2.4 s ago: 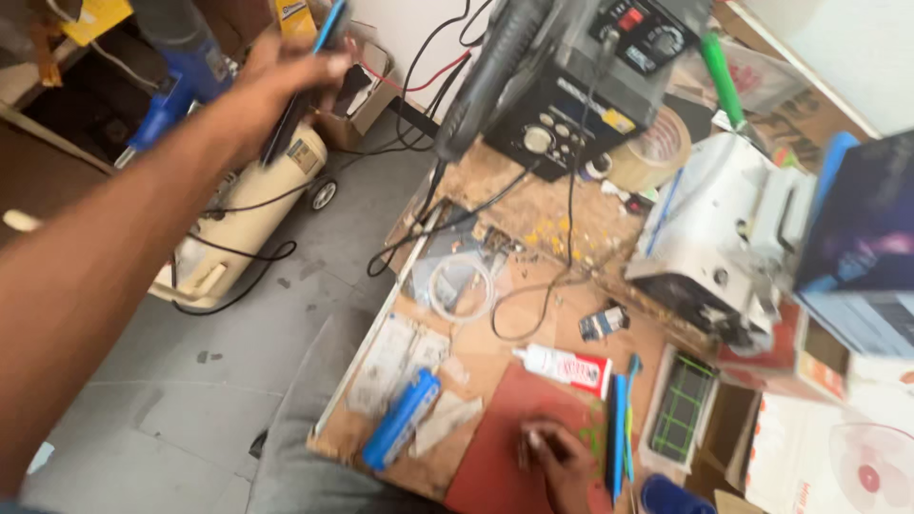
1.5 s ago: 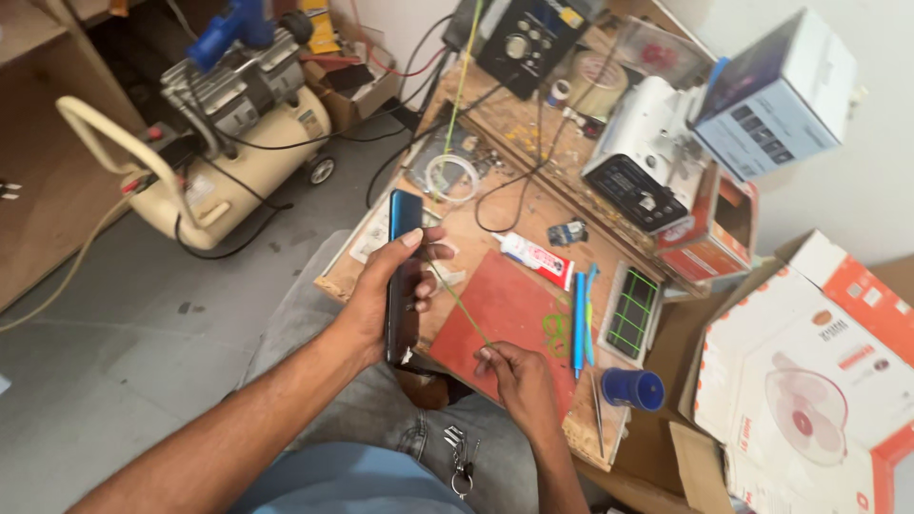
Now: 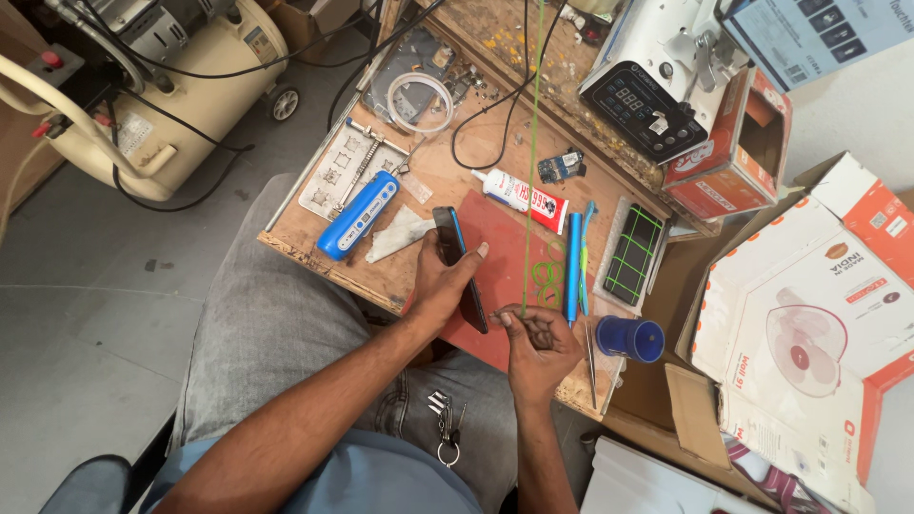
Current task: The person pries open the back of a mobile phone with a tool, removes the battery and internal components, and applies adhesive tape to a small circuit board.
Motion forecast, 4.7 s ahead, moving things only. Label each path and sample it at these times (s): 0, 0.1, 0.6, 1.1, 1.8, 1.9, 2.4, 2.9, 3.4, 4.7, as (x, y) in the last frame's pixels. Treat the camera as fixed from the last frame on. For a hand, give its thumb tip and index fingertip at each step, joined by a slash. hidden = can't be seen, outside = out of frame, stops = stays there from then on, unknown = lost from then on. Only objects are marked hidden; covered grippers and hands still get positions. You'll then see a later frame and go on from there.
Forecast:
smartphone body: (461, 268) (462, 270) (460, 268) (460, 266) (462, 267) (462, 267) (461, 266) (462, 265) (462, 264) (478, 255)
SIM ejector pin on green string: (530, 186) (529, 180) (539, 165) (531, 193) (518, 194) (517, 195) (538, 195) (534, 192) (530, 194) hidden
left hand: (484, 248)/(463, 241) (486, 248)/(463, 241) (483, 241)/(460, 237) (481, 240)/(461, 237) (489, 245)/(463, 229) (491, 246)/(464, 231) (496, 254)/(457, 239) (496, 253)/(457, 230) (497, 252)/(457, 231) (519, 259)/(461, 232)
right hand: (508, 313)/(516, 309) (507, 305)/(517, 303) (518, 291)/(522, 282) (507, 317)/(516, 314) (502, 322)/(518, 334) (500, 323)/(515, 334) (520, 316)/(535, 324) (516, 314)/(529, 321) (513, 317)/(525, 323) (540, 258)/(539, 247)

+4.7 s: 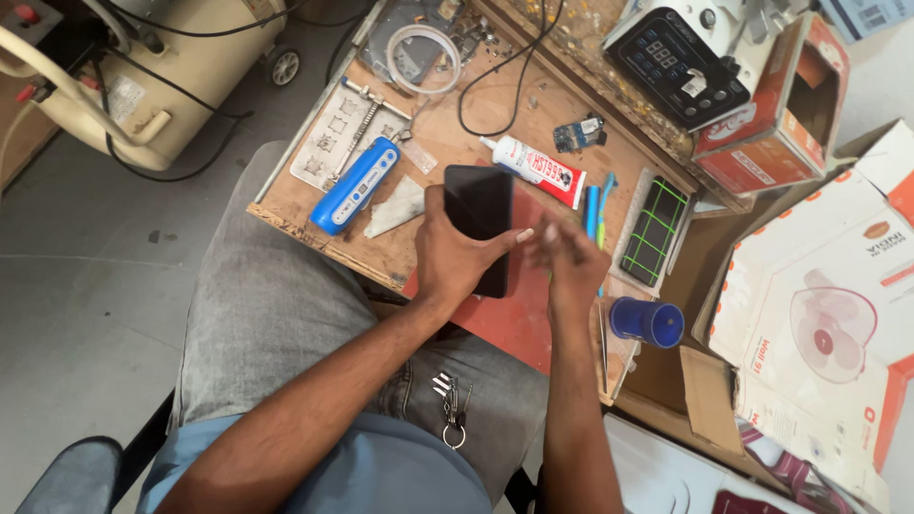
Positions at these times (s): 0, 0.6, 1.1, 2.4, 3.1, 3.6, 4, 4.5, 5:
smartphone body: (480, 228) (493, 229) (494, 232) (493, 230) (481, 227) (480, 227) (482, 228) (480, 227) (463, 196)
small SIM card tray: hidden hidden hidden hidden (533, 270) (598, 184) (574, 30) (564, 21) (568, 25)
left hand: (524, 233)/(462, 204) (522, 242)/(469, 196) (522, 243)/(467, 198) (522, 246)/(463, 192) (513, 235)/(458, 194) (511, 238)/(459, 191) (512, 240)/(461, 194) (512, 236)/(460, 191) (494, 179)/(453, 170)
right hand: (548, 231)/(547, 219) (508, 281)/(504, 281) (508, 284)/(507, 283) (505, 286)/(505, 274) (545, 273)/(543, 267) (614, 186)/(612, 183) (589, 26)/(586, 32) (581, 20)/(590, 5) (501, 291)/(511, 264)

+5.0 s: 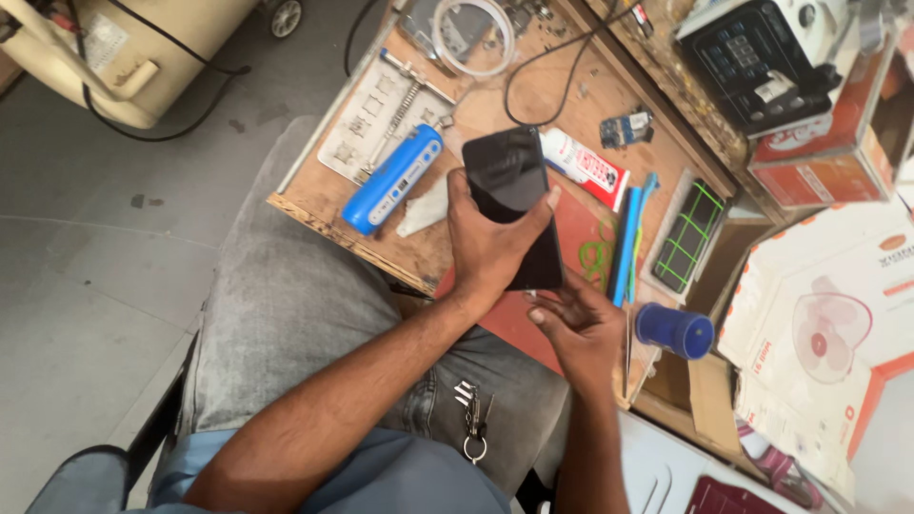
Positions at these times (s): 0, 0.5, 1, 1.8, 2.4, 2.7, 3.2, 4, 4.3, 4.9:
smartphone body: (514, 208) (510, 221) (518, 231) (526, 241) (530, 247) (536, 250) (536, 255) (570, 287) (566, 267) (554, 290)
left hand: (554, 195)/(503, 177) (533, 203)/(503, 189) (547, 215)/(527, 189) (559, 254)/(528, 196) (563, 264)/(532, 200) (568, 269)/(535, 200) (568, 275)/(531, 210) (565, 333)/(567, 254) (546, 302)/(603, 272) (556, 320)/(610, 303)
right hand: (536, 304)/(547, 276) (529, 312)/(529, 307) (625, 193)/(632, 168) (537, 320)/(539, 302) (536, 324)/(538, 307) (537, 319)/(538, 307) (540, 312)/(543, 302) (623, 298)/(628, 258) (635, 307)/(649, 289) (604, 343)/(620, 325)

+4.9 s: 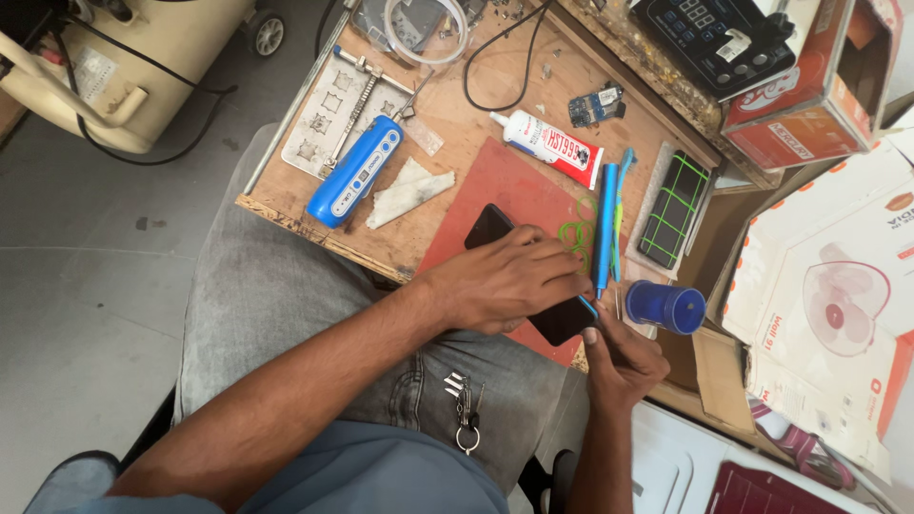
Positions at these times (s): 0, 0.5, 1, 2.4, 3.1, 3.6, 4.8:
smartphone body: (531, 276) (529, 286) (526, 287) (515, 257) (516, 267) (506, 269) (508, 275)
left hand: (532, 305)/(581, 283) (528, 326)/(585, 300) (542, 322)/(573, 307) (518, 285)/(513, 169) (508, 288)/(500, 211) (500, 274)/(489, 239) (475, 280)/(506, 205)
right hand: (590, 327)/(604, 307) (588, 339)/(596, 316) (594, 331)/(595, 320) (555, 325)/(563, 311) (510, 227)/(517, 224) (526, 315)/(522, 247) (528, 303)/(541, 238)

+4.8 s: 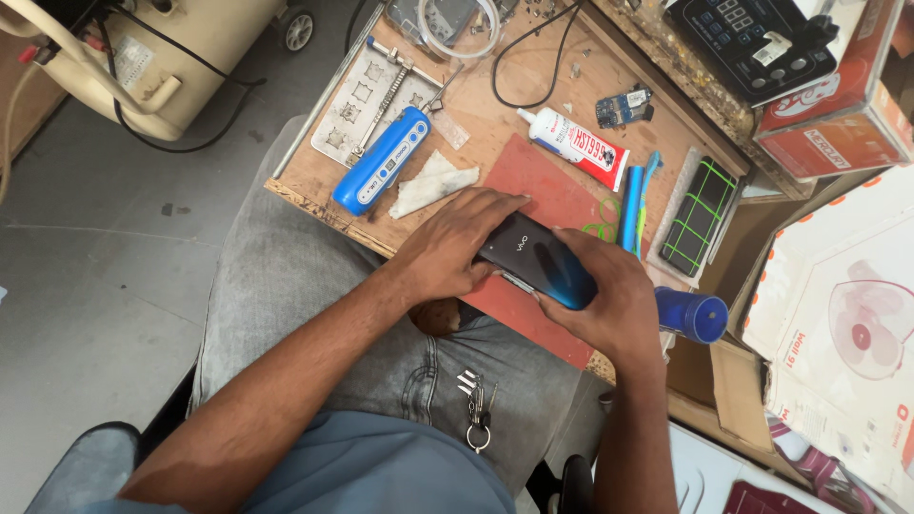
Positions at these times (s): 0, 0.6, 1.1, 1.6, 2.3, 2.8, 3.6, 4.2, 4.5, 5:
blue-black phone back cover: (538, 261) (571, 206) (543, 196) (550, 203) stops
blue pen-style screwdriver: (631, 221) (631, 221) (631, 221) (631, 221) (663, 245) (755, 265) (743, 296) (755, 305) (714, 287) (707, 287)
left hand: (492, 273)/(527, 198) (499, 292)/(520, 214) (478, 276)/(496, 225) (482, 292)/(521, 248) (484, 282)/(519, 238) (480, 284)/(515, 235) (485, 285)/(520, 231) (494, 299)/(518, 234) stops
right hand: (544, 299)/(561, 233) (603, 199)/(602, 180) (560, 204)/(566, 167) (657, 262)/(660, 241) (649, 240)/(719, 202) (715, 258)/(747, 242) (689, 279)/(791, 327) (709, 289)/(808, 345) (663, 273)/(772, 303) (654, 275)/(759, 298)

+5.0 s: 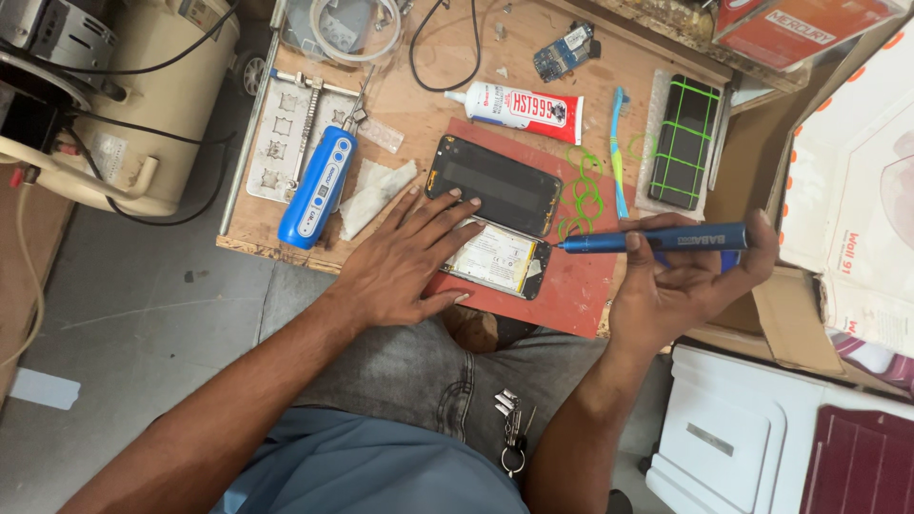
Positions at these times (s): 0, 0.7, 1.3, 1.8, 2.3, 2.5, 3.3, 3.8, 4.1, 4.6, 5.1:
blue pen-style screwdriver: (654, 240) (625, 243) (626, 238) (639, 235) (674, 251) (676, 254) (630, 247) (629, 244) (628, 242) (624, 247) (645, 267)
left hand: (468, 300)/(477, 221) (464, 304)/(480, 222) (521, 242)/(542, 233) (519, 248)/(527, 232) (552, 251)/(557, 236) (535, 233)/(533, 227) (499, 208)/(508, 207) (500, 211)/(509, 211) (524, 226)/(531, 217) (505, 275)/(538, 252) (509, 255)/(550, 222)
right hand: (630, 228)/(751, 226) (617, 231)/(698, 224) (635, 228)/(717, 216) (636, 227)/(725, 219) (675, 241)/(784, 250) (681, 245)/(789, 251) (640, 238)/(725, 228) (634, 236)/(716, 228) (630, 236)/(712, 226) (615, 236)/(699, 227) (627, 251)/(707, 246)

